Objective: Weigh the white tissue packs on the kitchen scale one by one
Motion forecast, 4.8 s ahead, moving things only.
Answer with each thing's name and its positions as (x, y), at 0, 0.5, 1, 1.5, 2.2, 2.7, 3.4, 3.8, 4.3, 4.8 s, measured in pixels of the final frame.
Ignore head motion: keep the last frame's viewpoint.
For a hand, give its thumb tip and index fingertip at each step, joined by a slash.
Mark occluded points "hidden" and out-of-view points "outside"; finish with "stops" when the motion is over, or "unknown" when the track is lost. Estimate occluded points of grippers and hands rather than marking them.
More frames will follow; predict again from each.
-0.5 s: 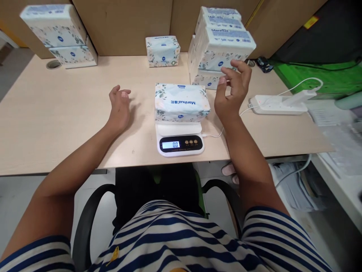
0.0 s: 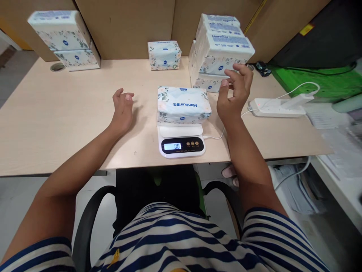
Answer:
white floral tissue pack: (183, 105) (187, 109) (160, 48) (150, 45) (159, 33) stops
white floral tissue pack: (60, 30) (60, 30) (60, 30) (60, 30) (72, 51) (64, 50) (181, 95) (183, 103) stops
left hand: (131, 95)/(134, 96) (132, 96)/(136, 102) (138, 104)/(137, 102) (141, 110)/(139, 105) (150, 119)/(141, 100) (145, 116)/(139, 104) (136, 105)/(133, 101) (136, 100)/(130, 97) (139, 99)/(131, 98) (140, 100)/(132, 97)
right hand: (222, 83)/(224, 60) (185, 116)/(179, 86) (163, 70)/(147, 26) (142, 49)/(143, 38) (75, 57)/(69, 35) (65, 61)/(65, 34) (182, 114)/(182, 56) (201, 93)/(221, 51) (244, 78)/(259, 37) unknown

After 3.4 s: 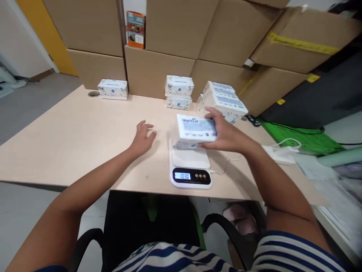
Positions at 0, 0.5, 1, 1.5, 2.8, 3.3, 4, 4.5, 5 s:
white floral tissue pack: (196, 131) (197, 137) (197, 137) (197, 137) (200, 137) (174, 119) (177, 108) (181, 104) (181, 104)
right hand: (196, 146)/(200, 105) (213, 132)/(228, 106) (248, 128)/(255, 103) unknown

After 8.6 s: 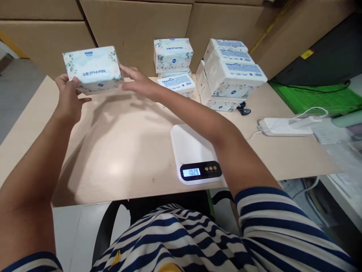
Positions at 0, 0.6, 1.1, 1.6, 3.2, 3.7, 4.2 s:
white floral tissue pack: (93, 70) (200, 130) (199, 129) (199, 129) (199, 129) (197, 131) (172, 75)
left hand: (83, 69)/(75, 80) (173, 153)/(172, 137) (129, 115)/(132, 114) (127, 114)/(131, 114) (133, 119)/(134, 116) (180, 167)/(176, 129) (175, 90)/(158, 60)
right hand: (120, 85)/(112, 65) (226, 142)/(219, 122) (255, 136)/(249, 138) (254, 140)/(247, 142) (246, 145)/(239, 144) (222, 147)/(220, 128) (185, 86)/(188, 58)

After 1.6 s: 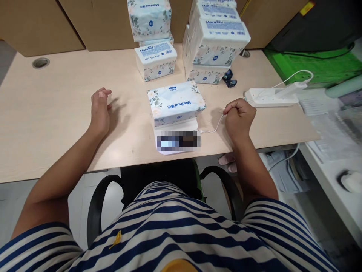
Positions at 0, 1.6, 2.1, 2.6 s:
white floral tissue pack: (176, 104) (176, 104) (174, 105) (146, 43)
left hand: (100, 90)/(108, 93) (105, 95)/(112, 94) (155, 140)/(149, 102) (145, 59)/(124, 23)
right hand: (230, 112)/(223, 114) (222, 117)/(214, 116) (197, 120)/(195, 100) (159, 56)/(161, 21)

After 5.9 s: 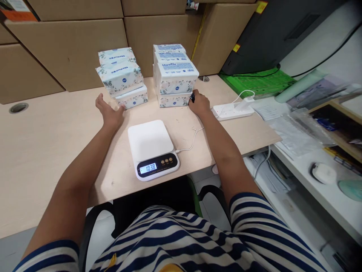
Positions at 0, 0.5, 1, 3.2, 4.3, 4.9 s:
white floral tissue pack: (177, 77) (177, 77) (177, 77) (155, 131) (152, 130) (152, 130)
left hand: (124, 108)/(102, 93) (119, 106)/(97, 96) (122, 121)/(126, 121) unknown
right hand: (190, 100)/(191, 94) (213, 83)/(213, 70) (174, 122)/(168, 121) (187, 129)/(170, 124) (198, 113)/(187, 108) (194, 102)/(194, 95)

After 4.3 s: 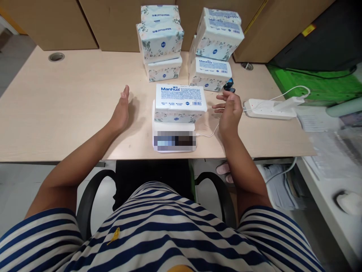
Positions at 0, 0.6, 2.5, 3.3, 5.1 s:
white floral tissue pack: (180, 103) (180, 103) (180, 103) (173, 104) (173, 104)
right hand: (232, 95)/(219, 90) (226, 88)/(229, 79) (234, 90)/(233, 88) (183, 123)/(199, 78) (212, 81)/(227, 61)

